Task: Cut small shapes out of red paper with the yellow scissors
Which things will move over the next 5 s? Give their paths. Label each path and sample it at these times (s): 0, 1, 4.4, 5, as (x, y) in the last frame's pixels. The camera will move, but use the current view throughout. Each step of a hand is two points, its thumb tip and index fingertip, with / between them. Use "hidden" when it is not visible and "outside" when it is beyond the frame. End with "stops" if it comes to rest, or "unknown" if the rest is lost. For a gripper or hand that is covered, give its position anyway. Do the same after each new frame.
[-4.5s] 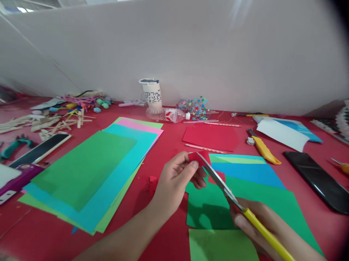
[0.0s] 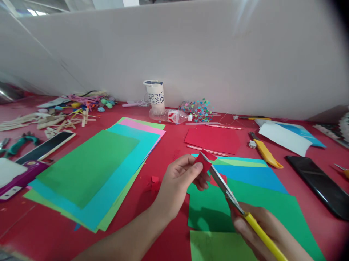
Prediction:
small red paper piece: (204, 160) (194, 157) stops
left hand: (203, 164)/(205, 174) (198, 159)/(199, 166) (197, 160)/(196, 166) (194, 157)/(194, 164)

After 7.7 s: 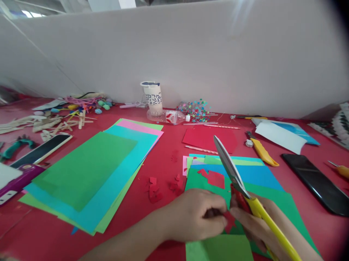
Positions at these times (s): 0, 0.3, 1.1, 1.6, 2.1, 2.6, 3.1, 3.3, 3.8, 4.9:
small red paper piece: (228, 220) (224, 213) (228, 198) (194, 156) (191, 155) (196, 161) (198, 161) stops
left hand: (224, 220)/(218, 225) (222, 213)/(223, 220) (236, 206)/(228, 209) (195, 162)/(196, 167) (192, 159)/(191, 166) (199, 164)/(198, 170) (201, 164)/(201, 170) (201, 164)/(201, 170) (201, 165)/(201, 170) (196, 162)/(195, 168)

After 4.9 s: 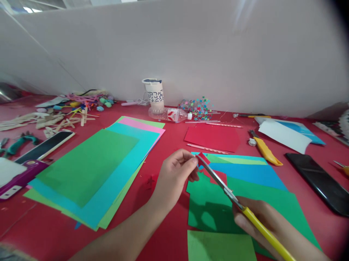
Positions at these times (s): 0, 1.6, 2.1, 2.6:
left hand: (198, 160)/(198, 166) (204, 165)/(200, 173) stops

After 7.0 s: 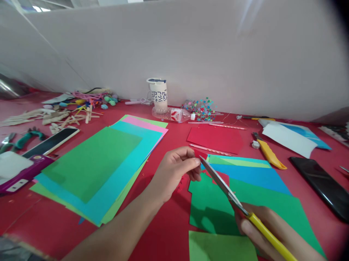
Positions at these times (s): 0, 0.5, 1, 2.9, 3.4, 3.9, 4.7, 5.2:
yellow-handled scissors: hidden (243, 209) (243, 209) hidden hidden (240, 210) (252, 204) (262, 195)
small red paper piece: (200, 155) (199, 155) (200, 156) (204, 159) (203, 159) (203, 159) (235, 217) (237, 205)
left hand: (200, 160)/(198, 167) (200, 160)/(196, 167) (199, 161)/(195, 167) (206, 162)/(203, 170) (207, 163)/(204, 170) (206, 162)/(204, 170) (236, 225)/(232, 226) (241, 205)/(231, 206)

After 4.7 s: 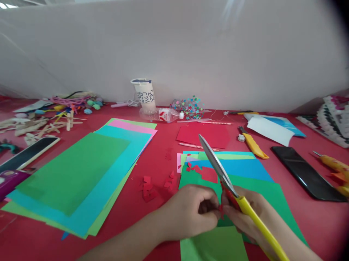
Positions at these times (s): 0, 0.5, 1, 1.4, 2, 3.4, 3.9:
yellow-handled scissors: (236, 196) (244, 186) (230, 197) (228, 203) (228, 203) hidden hidden
small red paper piece: (221, 210) (222, 198) (193, 164) (190, 159) (189, 158) (187, 160) (187, 160)
left hand: (221, 218)/(218, 219) (223, 198)/(216, 201) (191, 165)/(190, 168) (187, 161)/(188, 166) stops
right hand: (220, 208)/(227, 212) (222, 196)/(229, 207) (223, 217)/(223, 217) (223, 222)/(227, 227) (224, 218)/(225, 227) unknown

